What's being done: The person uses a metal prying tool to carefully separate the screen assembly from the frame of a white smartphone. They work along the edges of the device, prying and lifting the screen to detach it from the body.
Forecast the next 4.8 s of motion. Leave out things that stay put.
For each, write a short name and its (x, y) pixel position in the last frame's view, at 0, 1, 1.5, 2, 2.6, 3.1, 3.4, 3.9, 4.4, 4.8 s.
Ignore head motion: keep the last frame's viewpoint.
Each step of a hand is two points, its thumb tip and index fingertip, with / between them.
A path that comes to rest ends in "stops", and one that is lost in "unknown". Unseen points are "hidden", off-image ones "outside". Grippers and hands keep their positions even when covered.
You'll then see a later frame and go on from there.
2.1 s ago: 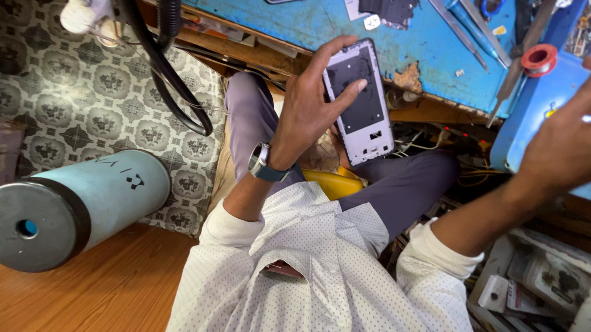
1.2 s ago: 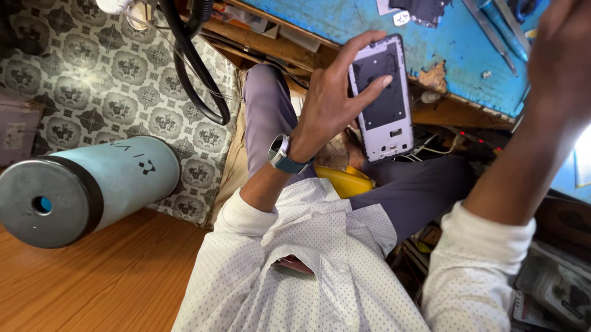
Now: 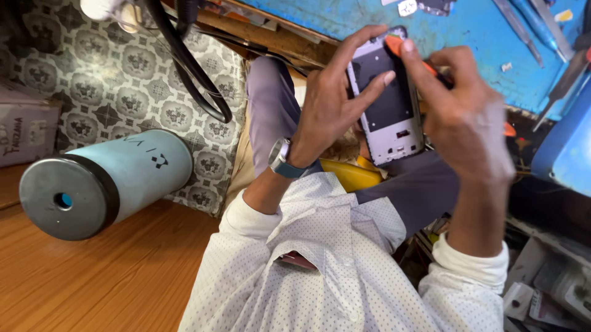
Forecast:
white smartphone frame with black panel: (386, 98) (384, 101) (385, 100) (372, 82) (379, 86) (383, 84) (387, 104) (408, 113) (414, 112) (414, 112)
orange cleaning brush: (441, 81) (490, 203) (444, 172) hidden hidden hidden hidden hidden hidden hidden
thin metal prying tool: (517, 26) (517, 26) (517, 26) hidden hidden (453, 170) (439, 135) (407, 140) (396, 151) (395, 156)
left hand: (393, 79)/(378, 29) (387, 74)/(375, 39) (388, 74)/(378, 35) (374, 59)/(353, 18) (376, 60)/(355, 26) (357, 97)/(311, 59) (353, 115)/(360, 98) (377, 136)/(381, 123) (380, 141)/(389, 126) (377, 147)/(384, 135)
right hand: (435, 81)/(405, 52) (477, 205)/(449, 169) (460, 162)/(449, 143) (547, 55)/(555, 49) (522, 74)/(528, 54) (440, 134)/(449, 125) (433, 113)/(440, 97) (408, 117)/(417, 98) (401, 118)/(413, 96) (408, 111)/(415, 88)

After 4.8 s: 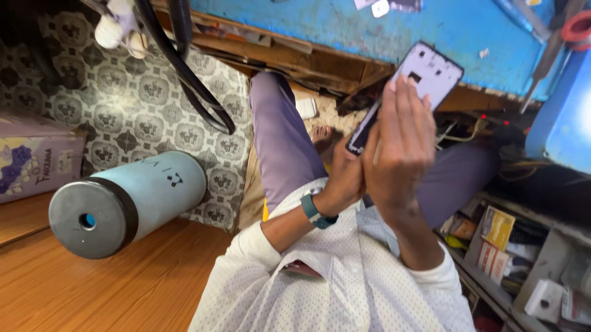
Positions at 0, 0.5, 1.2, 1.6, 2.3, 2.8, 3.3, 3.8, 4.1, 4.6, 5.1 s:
white smartphone frame with black panel: (406, 103) (397, 104) (387, 102) (385, 103) (387, 105) (379, 103) (379, 104) (377, 104) (378, 103) (375, 102) (355, 91)
thin metal prying tool: (380, 146) (422, 130) (429, 136) hidden hidden (450, 135) (461, 138) (448, 121) (440, 123) (449, 132) (459, 127)
left hand: (372, 141)/(378, 129) (370, 134)/(381, 119) (362, 126)/(374, 112) (357, 124)/(370, 110) (359, 126)/(371, 112) (352, 117)/(364, 108) (350, 116)/(360, 107) (350, 115)/(364, 109) (350, 116)/(362, 105) (347, 112)/(357, 102) (331, 88)/(322, 66)
right hand: (391, 101)/(395, 77) (415, 100)/(410, 83) (417, 96)/(409, 84) (421, 95)/(411, 83) (420, 91)/(410, 83) (437, 111)/(440, 96) (449, 108)/(443, 95) (434, 89)/(428, 78) (420, 89)/(416, 84) (420, 97)/(413, 86) (437, 102)/(427, 91)

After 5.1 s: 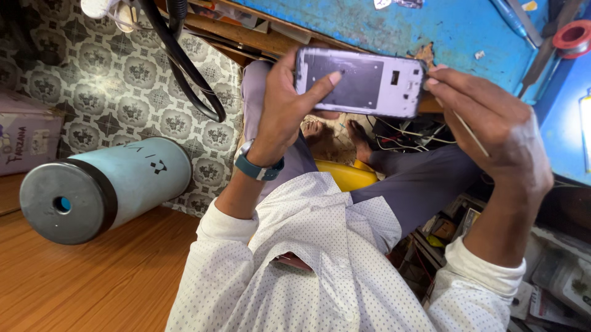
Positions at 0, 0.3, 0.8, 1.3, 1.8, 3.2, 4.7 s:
white smartphone frame with black panel: (359, 83) (356, 75) (355, 75) (356, 73) (357, 74) (358, 79) (393, 94)
thin metal prying tool: (462, 124) (467, 129) (478, 148) (469, 132) (463, 159) (461, 128) (375, 126)
left hand: (335, 78)/(327, 55) (334, 60)/(316, 18) (334, 59)/(325, 25) (333, 56)/(324, 25) (332, 62)/(324, 33) (335, 66)/(319, 30) (371, 138)/(374, 114)
right hand: (441, 97)/(432, 86) (442, 100)/(432, 86) (436, 98)/(425, 87) (445, 105)/(434, 88) (440, 100)/(431, 91) (431, 102)/(425, 86) (378, 89)/(378, 60)

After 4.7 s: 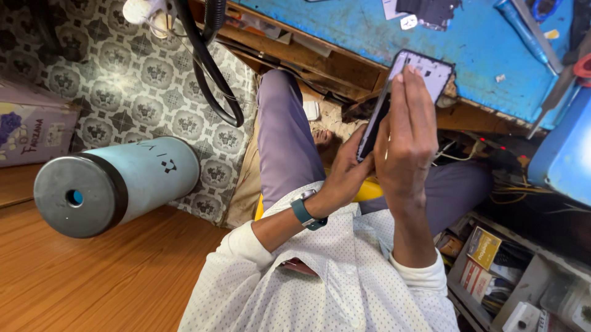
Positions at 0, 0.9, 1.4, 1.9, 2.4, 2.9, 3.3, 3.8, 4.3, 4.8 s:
white smartphone frame with black panel: (404, 109) (403, 108) (402, 107) (401, 106) (398, 108) (402, 111) (407, 110) (407, 112) (355, 116) (345, 92)
thin metal prying tool: (388, 138) (397, 126) (397, 126) (397, 125) (405, 127) (437, 147) (429, 145) (426, 148) (486, 168) (419, 136)
left hand: (381, 150)/(385, 126) (381, 147)/(383, 127) (381, 147)/(382, 124) (380, 147)/(382, 123) (380, 143)/(381, 124) (387, 143)/(390, 129) (393, 144)/(395, 131) (393, 145)/(394, 132) (395, 125)/(402, 110) (376, 95)/(359, 57)
right hand: (393, 103)/(396, 76) (397, 96)/(393, 66) (395, 96)/(390, 69) (395, 97)/(391, 68) (398, 103)/(388, 76) (438, 121)/(446, 99) (430, 127)/(437, 105) (428, 132)/(435, 111) (483, 155)/(508, 134) (416, 119)/(421, 101)

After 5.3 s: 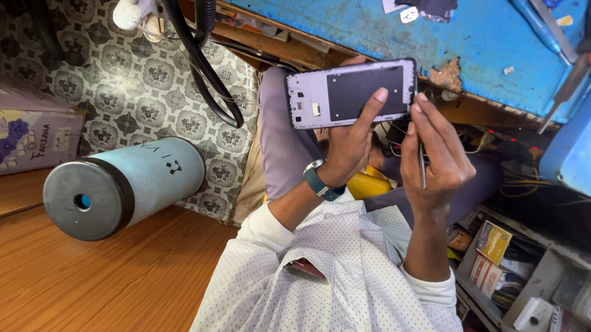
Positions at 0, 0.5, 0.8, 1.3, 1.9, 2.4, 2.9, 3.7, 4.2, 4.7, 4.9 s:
white smartphone frame with black panel: (351, 94) (350, 94) (349, 94) (351, 92) (351, 91) (343, 88) (343, 85) (344, 78) stops
thin metal prying tool: (420, 148) (420, 149) (419, 149) (411, 149) (418, 147) (449, 122) (451, 125) (465, 102) (476, 91) (466, 105) (467, 108)
right hand: (416, 120)/(416, 102) (413, 121)/(415, 105) (414, 121)/(414, 104) (411, 117)/(410, 100) (414, 107)/(409, 91) (418, 84)/(408, 75) (432, 101)/(427, 89) (437, 99)/(428, 85) (446, 93)/(426, 75) (444, 100)/(428, 85) (426, 96)/(411, 82)

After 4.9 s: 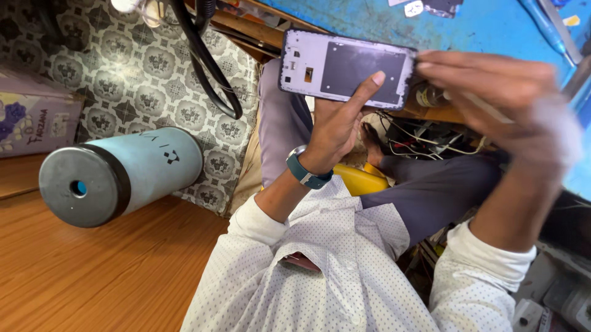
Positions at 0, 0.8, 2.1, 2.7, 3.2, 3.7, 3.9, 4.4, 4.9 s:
white smartphone frame with black panel: (348, 69) (395, 31) (399, 38) (396, 32) (357, 69) (364, 74) (371, 82) (373, 91) (374, 92)
orange cleaning brush: hidden hidden hidden hidden hidden hidden (449, 74) (418, 82) (388, 82)
thin metal prying tool: (473, 98) (435, 135) (429, 139) (436, 141) (548, 22) stops
left hand: (376, 82)/(362, 55) (403, 27)/outside (401, 23)/(380, 24) (401, 19)/outside (371, 84)/(359, 51) (378, 85)/(364, 55) (383, 93)/(355, 59) (387, 98)/(355, 66) (386, 103)/(358, 73)
right hand: (430, 85)/(415, 70) (428, 111)/(435, 98) (423, 110)/(421, 94) (436, 114)/(442, 96) (586, 28)/outside outside (452, 116)/(455, 82) (393, 112)/(429, 62) (418, 120)/(429, 79)

